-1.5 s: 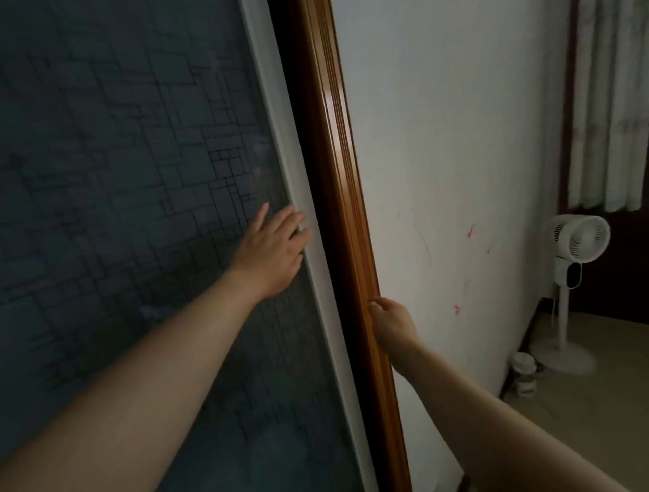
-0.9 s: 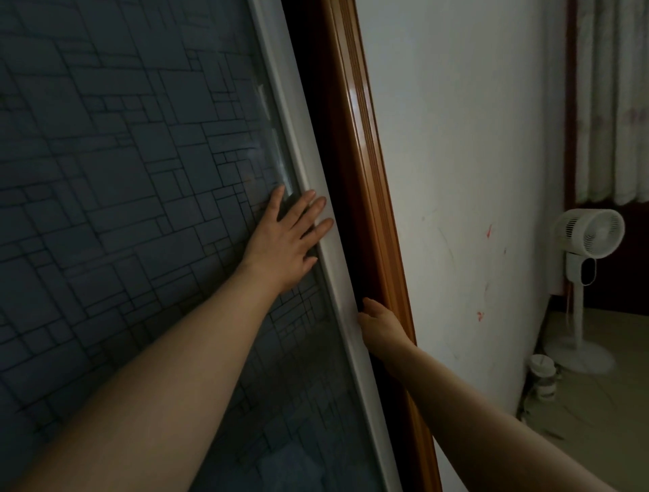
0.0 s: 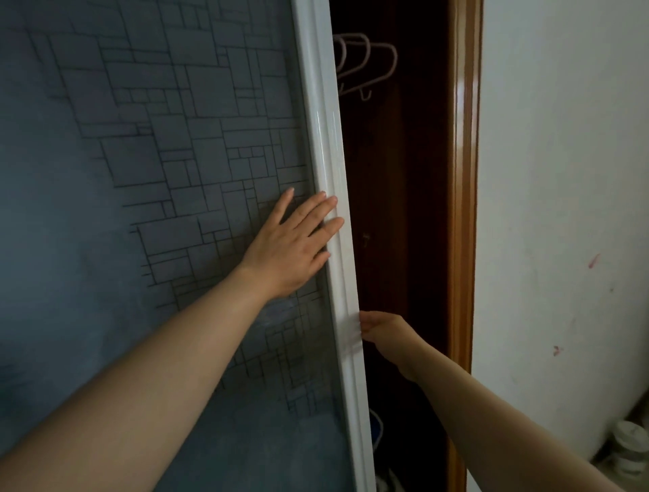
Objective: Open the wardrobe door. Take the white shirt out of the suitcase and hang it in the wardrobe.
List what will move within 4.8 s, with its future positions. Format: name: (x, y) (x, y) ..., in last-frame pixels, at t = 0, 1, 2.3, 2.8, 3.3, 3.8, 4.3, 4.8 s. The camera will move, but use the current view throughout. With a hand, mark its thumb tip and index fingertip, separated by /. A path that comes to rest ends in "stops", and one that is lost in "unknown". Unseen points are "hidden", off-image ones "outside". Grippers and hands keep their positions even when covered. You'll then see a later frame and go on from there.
sliding glass wardrobe door: (167, 243) outside outside outside outside outside hidden hidden
left hand: (332, 249)/(343, 211) (131, 274)/(99, 204) outside outside (138, 329)/(90, 269) (419, 466)/(390, 425) outside outside
right hand: (368, 331)/(353, 321) (206, 407)/(178, 396) (57, 482)/(24, 465) (73, 462)/(64, 443) (243, 395)/(238, 370) outside outside outside

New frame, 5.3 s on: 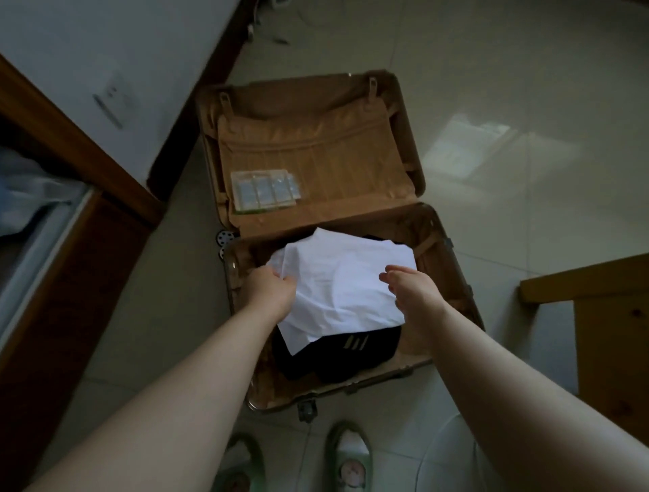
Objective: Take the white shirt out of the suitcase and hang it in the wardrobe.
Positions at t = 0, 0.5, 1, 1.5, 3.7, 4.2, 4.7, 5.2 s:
white long-sleeved shirt: (340, 284) (351, 286) (356, 281) (355, 259) hidden hidden hidden hidden
left hand: (284, 279)/(283, 292) (340, 294)/(303, 279) (332, 279)/(328, 282) (317, 259)/(339, 252) unknown
right hand: (386, 278)/(383, 270) (385, 297)/(383, 291) (386, 306)/(384, 297) (383, 251)/(366, 264) unknown

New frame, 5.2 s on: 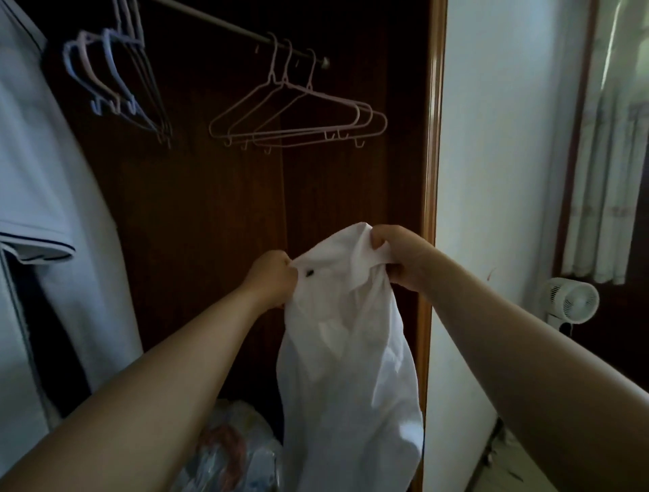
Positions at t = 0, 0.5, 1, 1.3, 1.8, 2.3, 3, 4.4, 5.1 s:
white long-sleeved shirt: (347, 365) (305, 343) (328, 291) (321, 279) (314, 259) (308, 255) (319, 303) (285, 375) (245, 363)
pink plastic hanger: (316, 119) (316, 119) (316, 119) (316, 119) (319, 123) (318, 98) (349, 177) (327, 264) (327, 287)
left hand: (295, 263)/(298, 274) (299, 209)/(302, 220) (300, 208)/(294, 221) (302, 189)/(301, 202) (303, 186)/(303, 197) (294, 183)/(295, 195) (301, 224)/(299, 232) (267, 274)/(264, 280) (250, 231)/(242, 246)
right hand: (370, 250)/(363, 243) (314, 270)/(322, 266) (354, 202)/(348, 206) (385, 143)/(386, 134) (374, 120)/(376, 113) (360, 95)/(359, 94) (395, 166)/(388, 171) (348, 217)/(344, 234) (339, 242)/(345, 257)

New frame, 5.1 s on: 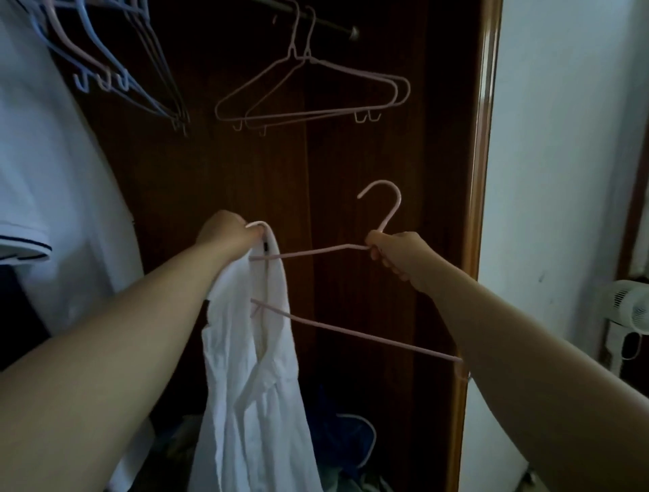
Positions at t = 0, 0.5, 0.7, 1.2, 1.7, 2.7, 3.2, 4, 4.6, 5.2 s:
white long-sleeved shirt: (253, 375) (281, 361) (290, 366) (279, 355) (260, 354) (305, 333) (352, 316) (404, 259) (407, 274) (380, 207)
pink plastic hanger: (350, 289) (338, 274) (338, 270) (329, 232) (289, 230) (315, 229) (347, 233) (391, 173) (392, 207) (371, 105)
pink plastic hanger: (299, 86) (299, 86) (299, 86) (299, 86) (299, 86) (299, 86) (299, 86) (299, 86) (308, 86) (265, 65)
pink plastic hanger: (319, 89) (319, 89) (319, 89) (319, 89) (319, 89) (319, 89) (319, 89) (319, 89) (323, 90) (280, 62)
left hand: (263, 224)/(254, 241) (336, 225)/(331, 218) (320, 222)/(318, 227) (295, 193)/(290, 200) (243, 182)/(242, 187) (285, 197)/(276, 209) (316, 201)/(307, 213) (351, 132)/(358, 144) (350, 116)/(357, 106) (304, 99)/(309, 90)
right hand: (365, 238)/(372, 257) (353, 221)/(353, 240) (359, 215)/(368, 227) (358, 291)/(365, 289) (364, 285)/(363, 283) (337, 217)/(343, 231) (384, 209)/(387, 217) (426, 153)/(434, 159) (422, 180)/(432, 182) (411, 78)/(412, 82)

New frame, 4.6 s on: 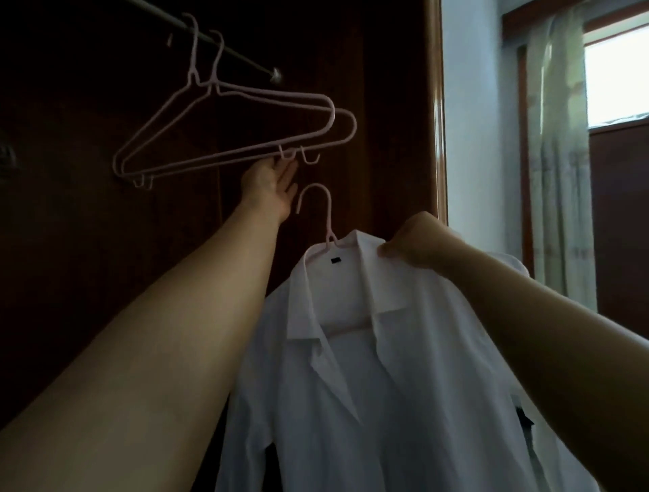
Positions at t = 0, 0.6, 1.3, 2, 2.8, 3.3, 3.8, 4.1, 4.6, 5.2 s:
white long-sleeved shirt: (370, 385) (323, 285) (295, 259) (294, 272) (298, 275) (308, 271) (307, 278) (301, 282) (292, 291) (283, 297)
pink plastic hanger: (340, 284) (287, 147) (239, 136) (229, 157) stops
pink plastic hanger: (213, 122) (134, 80) (134, 89) (179, 145) stops
pink plastic hanger: (235, 128) (161, 80) (170, 108) (201, 149) stops
left hand: (275, 164)/(284, 152) (205, 137)/(215, 127) (207, 156)/(219, 149) (260, 278)/(234, 273) (254, 291)/(249, 292) (276, 296)/(278, 289) (278, 282)/(282, 283) (269, 277)/(270, 279) (260, 271)/(258, 274) (238, 273)/(248, 276)
right hand: (376, 248)/(388, 250) (352, 122)/(353, 127) (297, 101)/(300, 101) (283, 239)/(276, 212) (289, 276)/(305, 285) (300, 278)/(290, 279) (282, 284)/(284, 283) (283, 274)/(277, 274) (249, 276)/(247, 269) (237, 276)/(239, 273)

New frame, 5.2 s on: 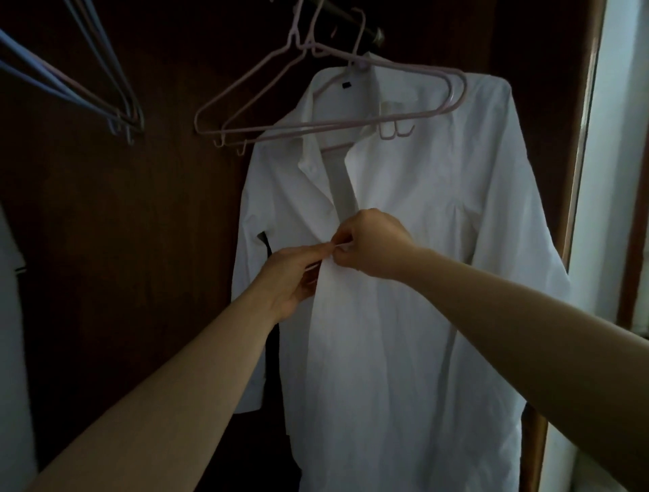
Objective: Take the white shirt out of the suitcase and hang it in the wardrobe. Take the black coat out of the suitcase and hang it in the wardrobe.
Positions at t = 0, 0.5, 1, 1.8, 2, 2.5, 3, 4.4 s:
white long-sleeved shirt: (370, 274) (358, 272) (353, 261) (359, 260) (355, 267) (355, 267) (355, 267) hidden
left hand: (334, 244)/(341, 249) (316, 236)/(321, 239) (328, 244)/(326, 244) (325, 343)/(338, 345) (340, 349)/(326, 343) outside outside unknown
right hand: (332, 247)/(331, 245) (337, 248)/(332, 245) (329, 249)/(331, 251) (377, 294)/(359, 271) (403, 322)/(386, 299) outside outside unknown

